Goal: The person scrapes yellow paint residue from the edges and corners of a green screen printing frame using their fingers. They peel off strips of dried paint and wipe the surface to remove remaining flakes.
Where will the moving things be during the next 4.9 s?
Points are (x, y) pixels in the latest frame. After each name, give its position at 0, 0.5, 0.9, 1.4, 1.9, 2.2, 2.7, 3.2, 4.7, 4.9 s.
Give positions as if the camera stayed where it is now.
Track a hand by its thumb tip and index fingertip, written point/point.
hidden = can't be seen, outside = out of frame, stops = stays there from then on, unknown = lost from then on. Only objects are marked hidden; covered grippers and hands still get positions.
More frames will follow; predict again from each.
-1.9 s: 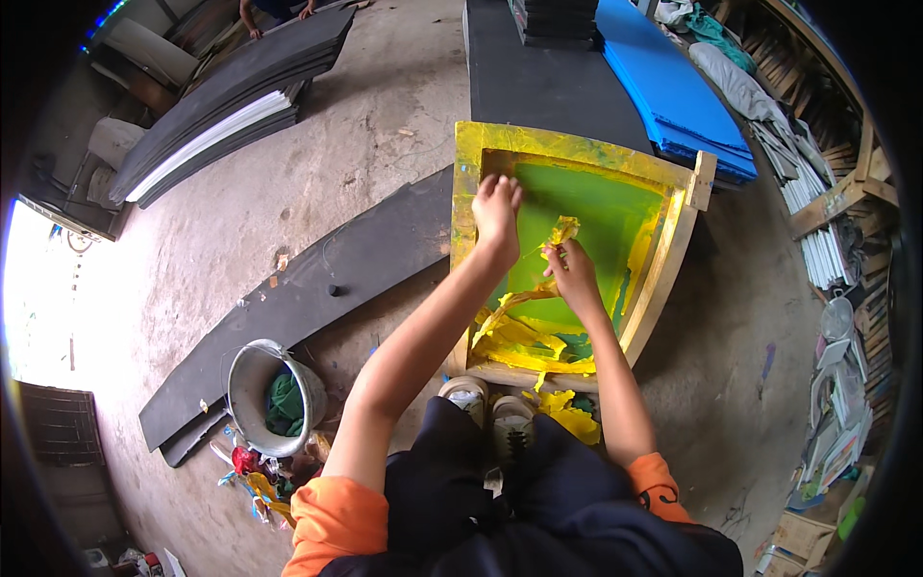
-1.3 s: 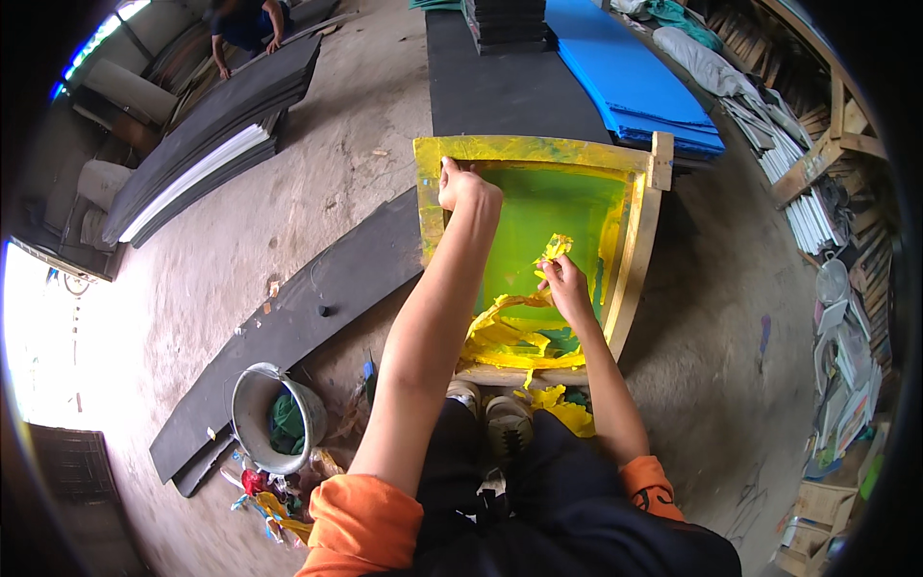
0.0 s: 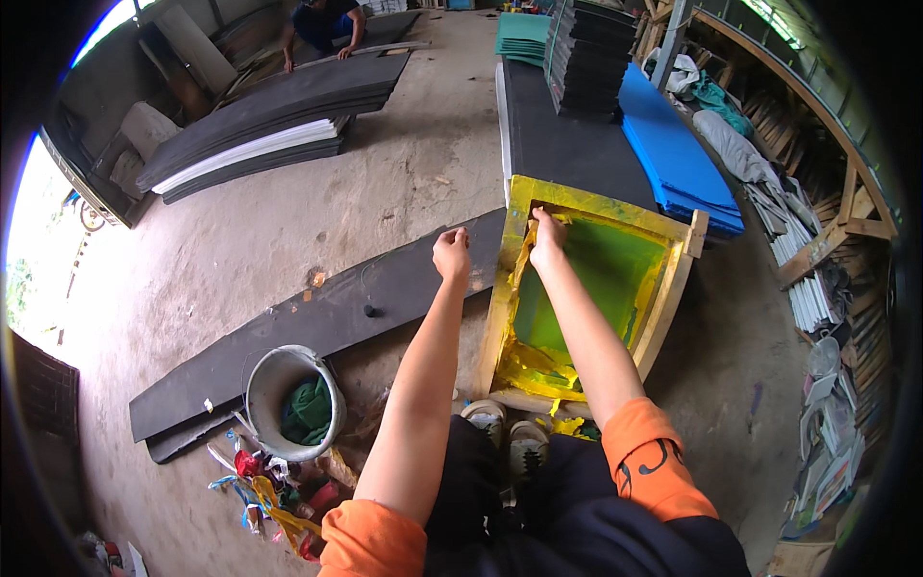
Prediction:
strip of dried yellow paint and tape: (519, 267) (520, 278) (526, 276) (524, 279) (540, 291) (539, 288) (540, 283) (544, 282) stops
left hand: (461, 229)/(463, 232) (473, 233)/(476, 235) (474, 234)/(479, 238) (473, 233)/(478, 237) (496, 223)/(491, 224) (525, 246)/(503, 227) (524, 246)/(504, 232) (513, 243)/(498, 236) (523, 197)/(517, 198) (524, 197)/(517, 198)
right hand: (532, 207)/(534, 210) (539, 196)/(540, 202) (545, 204)/(547, 205) (545, 200)/(548, 210) (547, 197)/(556, 199) (551, 195)/(556, 199) (559, 194)/(564, 195) (537, 198)/(559, 191) (541, 204)/(553, 195) (550, 197)/(557, 190)

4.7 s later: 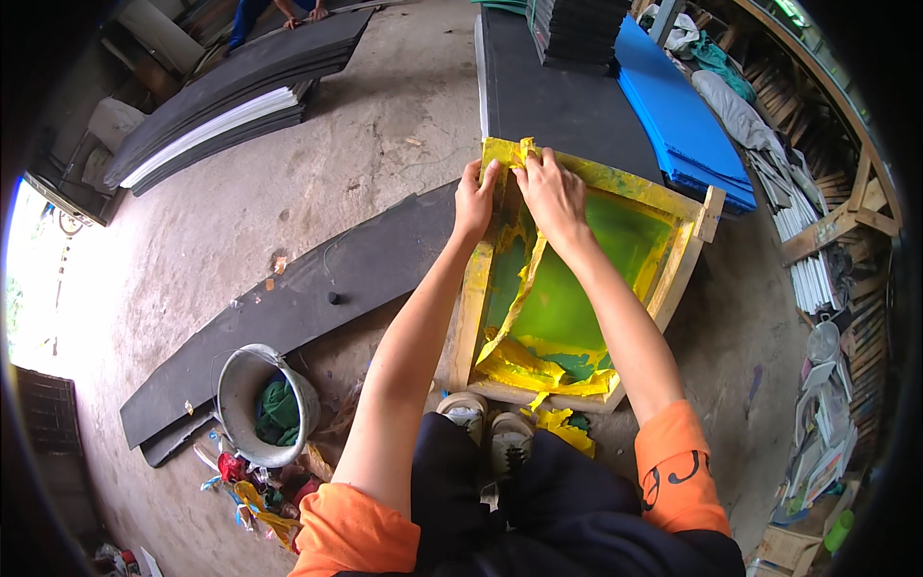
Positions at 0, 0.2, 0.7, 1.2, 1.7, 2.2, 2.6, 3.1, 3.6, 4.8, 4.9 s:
strip of dried yellow paint and tape: (528, 274) (529, 270) (534, 268) (521, 271) (550, 287) (541, 312) (542, 309) (539, 309) (539, 309) (550, 289) (551, 289)
left hand: (495, 162)/(489, 162) (497, 162)/(490, 163) (494, 163)/(480, 156) (483, 169)/(471, 159) (513, 171)/(477, 137) (543, 195)/(517, 157) (534, 169)/(532, 173) (530, 173)/(527, 176) stops
right hand: (517, 172)/(532, 160) (528, 163)/(537, 154) (527, 174)/(546, 163) (535, 165)/(546, 164) (591, 218)/(596, 240) (574, 250)/(572, 273) (584, 256)/(578, 276) (582, 257)/(576, 274) (584, 256)/(577, 271) (595, 176)/(611, 162) (593, 177)/(609, 163)

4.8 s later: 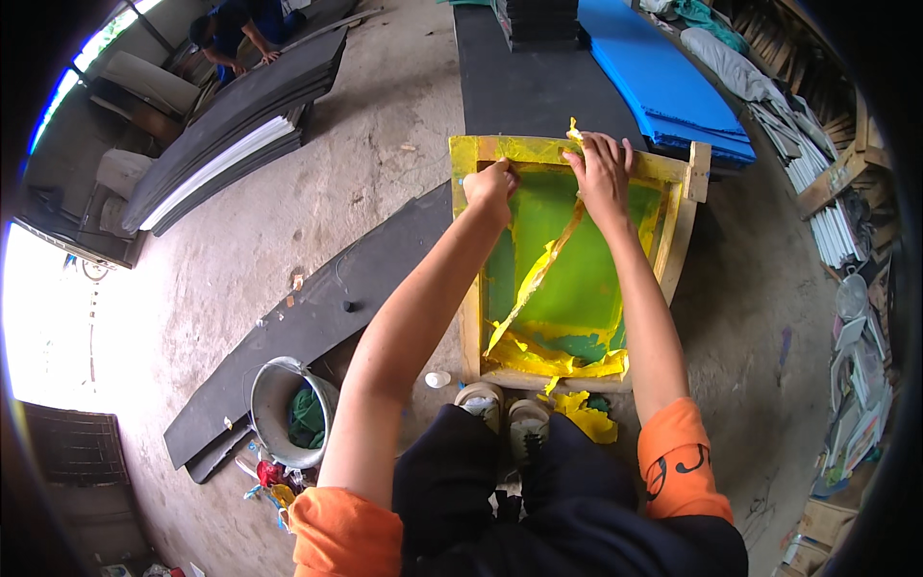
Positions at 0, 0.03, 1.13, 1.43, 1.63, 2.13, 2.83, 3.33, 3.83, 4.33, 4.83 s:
strip of dried yellow paint and tape: (539, 270) (541, 270) (527, 292) (519, 302) (519, 308) (530, 313) (525, 307) (524, 312) (520, 270) (511, 261) (507, 261)
left hand: (503, 159)/(501, 167) (502, 159)/(500, 167) (523, 252)/(516, 232) (520, 257)/(519, 235) (500, 244)/(502, 240) (503, 281)/(500, 270) (503, 266)/(500, 262) (495, 268)/(493, 264) (490, 268)/(481, 266) (471, 157)/(457, 134) (484, 156)/(473, 130)
right hand: (566, 150)/(581, 134) (565, 152)/(579, 135) (535, 243)/(532, 257) (526, 257)/(526, 270) (521, 266)/(519, 275) (545, 262)/(550, 257) (530, 265)/(535, 257) (540, 265)/(544, 261) (514, 169)/(515, 149) (510, 156)/(512, 153) (517, 147)/(522, 149)

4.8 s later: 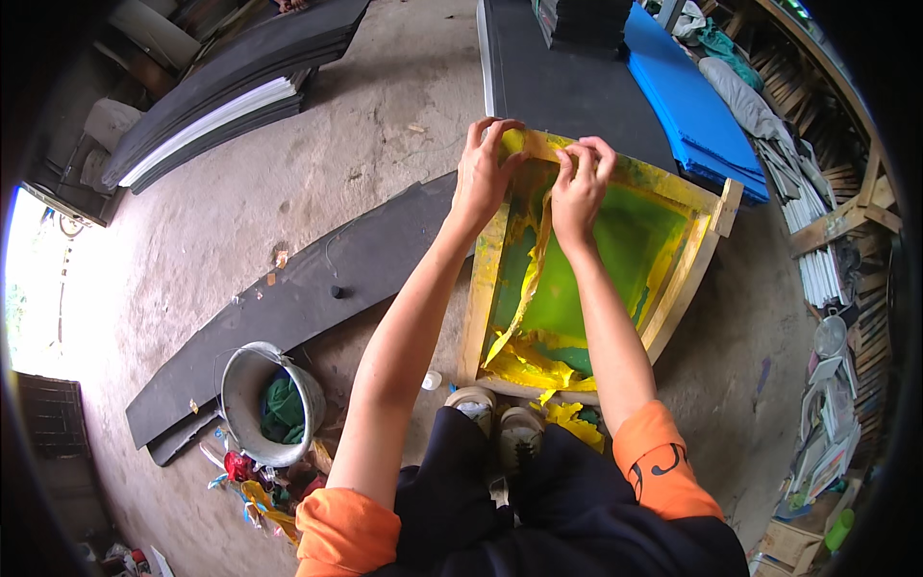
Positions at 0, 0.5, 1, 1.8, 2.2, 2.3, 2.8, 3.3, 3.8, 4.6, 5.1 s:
strip of dried yellow paint and tape: (534, 270) (549, 275) (543, 273) (561, 311) (564, 416) (550, 433) (573, 449) (658, 394) (536, 390) (541, 368) (546, 420)
left hand: (526, 154)/(520, 124) (528, 157)/(523, 125) (525, 147)/(518, 124) (548, 249)/(549, 234) (587, 342)/(579, 331) (588, 368)/(575, 354) (534, 322)/(519, 298) (568, 319)/(559, 310) (508, 376)/(511, 347) (510, 358)/(513, 343) (498, 396)/(511, 380)
right hand: (563, 152)/(568, 154) (599, 164)/(597, 171) (559, 148)/(571, 152) (588, 271)/(606, 244) (581, 342)/(621, 288) (577, 363)/(621, 304) (649, 351)/(670, 324) (771, 353)/(768, 357) (587, 381)/(591, 360) (588, 349)/(590, 338) (573, 405)/(582, 376)

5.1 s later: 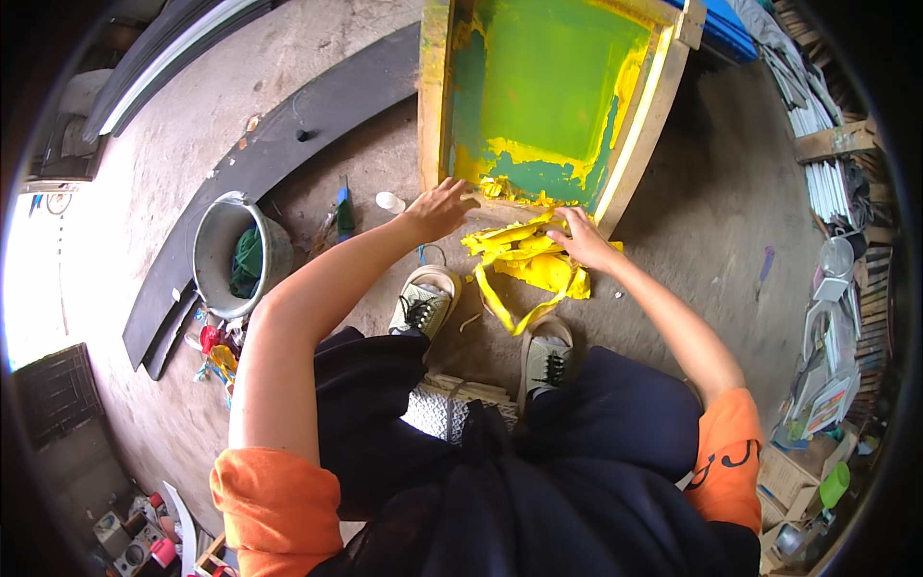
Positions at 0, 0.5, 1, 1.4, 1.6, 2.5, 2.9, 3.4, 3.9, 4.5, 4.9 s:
strip of dried yellow paint and tape: (519, 252) (520, 261) (528, 266) (530, 270) (529, 269) (499, 249) (496, 214) (189, 251) (224, 359) (233, 354) (233, 354)
left hand: (464, 222)/(478, 204) (507, 208)/(498, 184) (507, 264)/(511, 244) (512, 281)/(521, 245) (508, 273)/(518, 242) (472, 256)/(467, 234) (460, 223)/(460, 205) (187, 296)/(166, 272) (214, 385)/(201, 381) (189, 352)/(189, 344) (299, 200)/(306, 191)
right hand: (548, 235)/(559, 207) (540, 230)/(549, 208) (534, 294)/(542, 244) (545, 291)/(549, 238) (543, 290)/(546, 240) (521, 248)/(518, 233) (524, 218)/(507, 197) (203, 227)/(174, 229) (223, 348)/(185, 331) (149, 235)/(168, 236) (559, 137)/(565, 136)

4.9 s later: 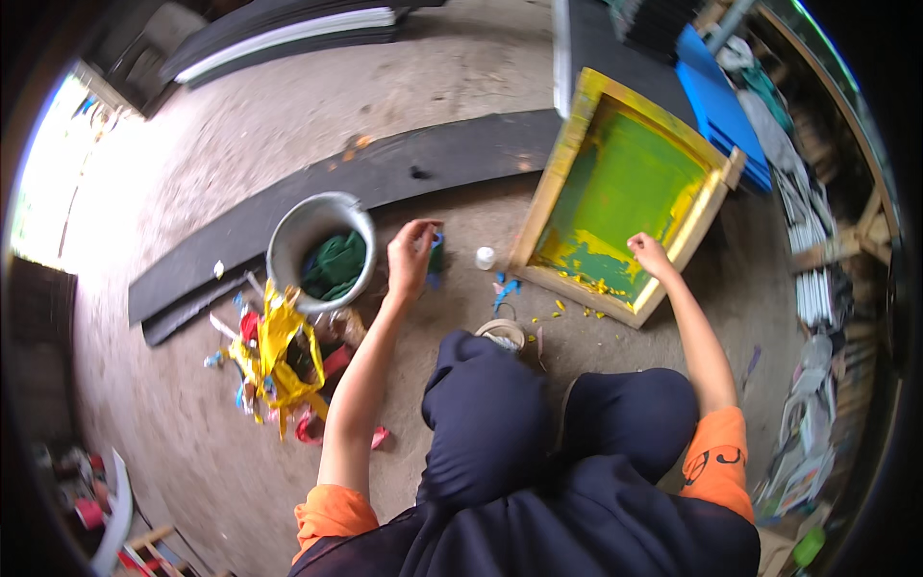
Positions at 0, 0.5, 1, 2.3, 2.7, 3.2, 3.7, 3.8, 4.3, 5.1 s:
left hand: (433, 228)/(439, 223) (535, 285)/(540, 275) (533, 296)/(541, 275) (550, 295)/(553, 291) (546, 289)/(550, 279) (561, 286)/(559, 279) (550, 283)/(556, 277) (550, 283)/(554, 276) (545, 297)/(545, 290) (550, 313)/(566, 304)
right hand: (625, 243)/(628, 242) (584, 298)/(590, 287) (572, 290)/(576, 285) (598, 294)/(602, 291) (598, 297)/(601, 289) (599, 297)/(602, 291) (599, 294)/(599, 290) (599, 292)/(600, 287) (584, 314)/(585, 298) (581, 293)/(583, 288)

